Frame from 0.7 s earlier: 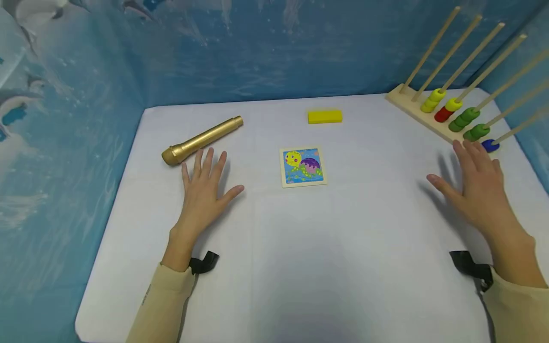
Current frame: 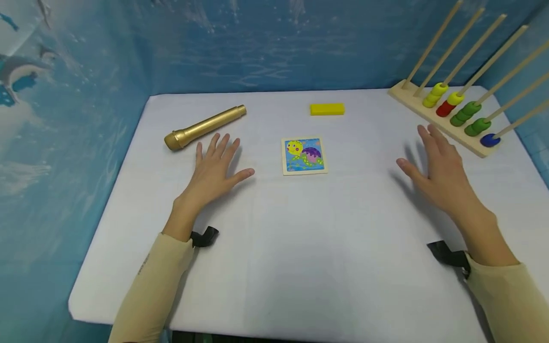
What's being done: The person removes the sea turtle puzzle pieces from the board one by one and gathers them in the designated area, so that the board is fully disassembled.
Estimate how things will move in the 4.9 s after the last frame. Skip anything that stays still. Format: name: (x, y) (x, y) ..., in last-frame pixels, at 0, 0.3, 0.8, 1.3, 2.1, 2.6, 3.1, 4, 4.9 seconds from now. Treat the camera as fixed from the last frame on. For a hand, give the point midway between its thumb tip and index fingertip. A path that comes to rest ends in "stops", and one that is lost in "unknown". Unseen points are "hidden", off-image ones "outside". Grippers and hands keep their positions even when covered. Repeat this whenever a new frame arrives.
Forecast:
left hand: (254, 155) (281, 149) (296, 150) (297, 155) unknown
right hand: (416, 143) (371, 131) (331, 121) (320, 128) (305, 144) (305, 144) (304, 141) (303, 138) (310, 130)

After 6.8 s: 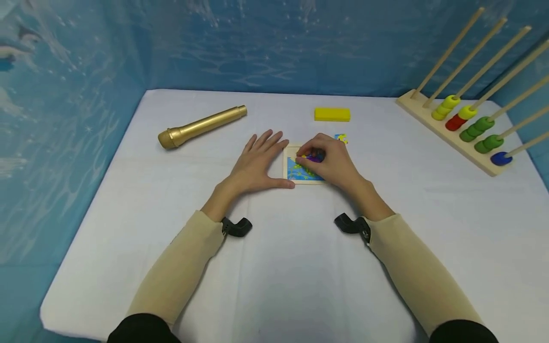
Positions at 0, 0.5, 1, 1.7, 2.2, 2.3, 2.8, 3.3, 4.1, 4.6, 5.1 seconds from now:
blue puzzle edge piece with turtle chin and flipper: (294, 164) (294, 164) (294, 164) (295, 161) (326, 155) (336, 153) (343, 155) stops
right hand: (306, 158) (305, 162) (304, 162) (305, 155) (339, 147) (348, 147) (356, 147) (357, 144) (308, 168) (304, 173) (304, 173)

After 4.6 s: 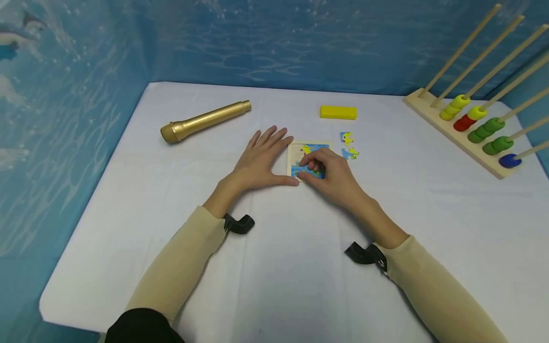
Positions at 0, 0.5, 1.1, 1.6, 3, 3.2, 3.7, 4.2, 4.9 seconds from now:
blue water puzzle corner piece: (297, 171) (298, 171) (298, 170) (308, 173) (352, 174) (352, 174) hidden hidden hidden
right hand: (309, 171) (309, 171) (309, 169) (323, 168) (359, 160) (341, 151) (330, 139) (325, 141) (324, 142)

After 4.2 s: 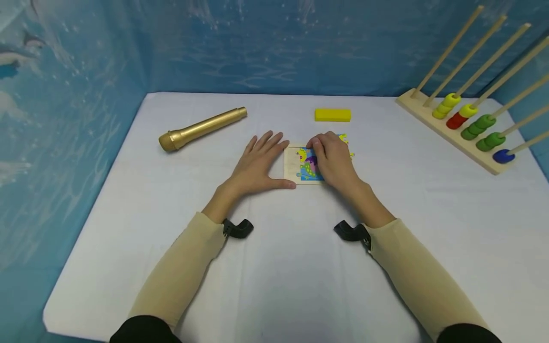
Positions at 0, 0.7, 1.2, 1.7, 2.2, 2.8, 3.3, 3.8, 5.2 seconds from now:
blue and yellow puzzle edge piece: (305, 152) (305, 152) (305, 152) (305, 152) (307, 152) (306, 150) (307, 150) (307, 152) (358, 131)
right hand: (319, 144) (318, 145) (318, 144) (319, 144) (316, 146) (313, 149) (313, 150) (310, 153) (366, 125)

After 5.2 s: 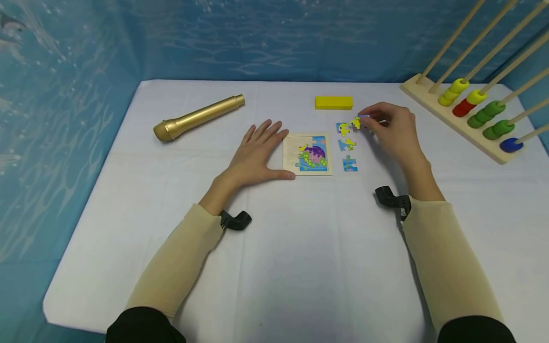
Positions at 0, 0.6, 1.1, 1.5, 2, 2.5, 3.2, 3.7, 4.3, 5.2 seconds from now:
purple, yellow and green puzzle piece: (308, 153) (308, 153) (308, 153) (308, 153) (308, 153) (310, 153) (357, 147) (366, 144) stops
right hand: (368, 115) (383, 109) (348, 121) (324, 146) (317, 156) (319, 153) (370, 148) (380, 143) (378, 139) (319, 163)

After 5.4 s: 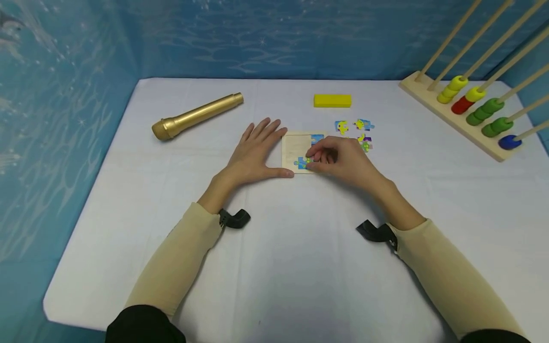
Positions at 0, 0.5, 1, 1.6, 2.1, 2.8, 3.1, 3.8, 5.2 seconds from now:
blue puzzle edge piece with green patch: (305, 164) (304, 163) (304, 163) (305, 164) (340, 160) (368, 163) (368, 164) (369, 164) hidden
right hand: (317, 163) (317, 163) (317, 162) (318, 158) (352, 149) (381, 157) (382, 157) (380, 165) (357, 141)

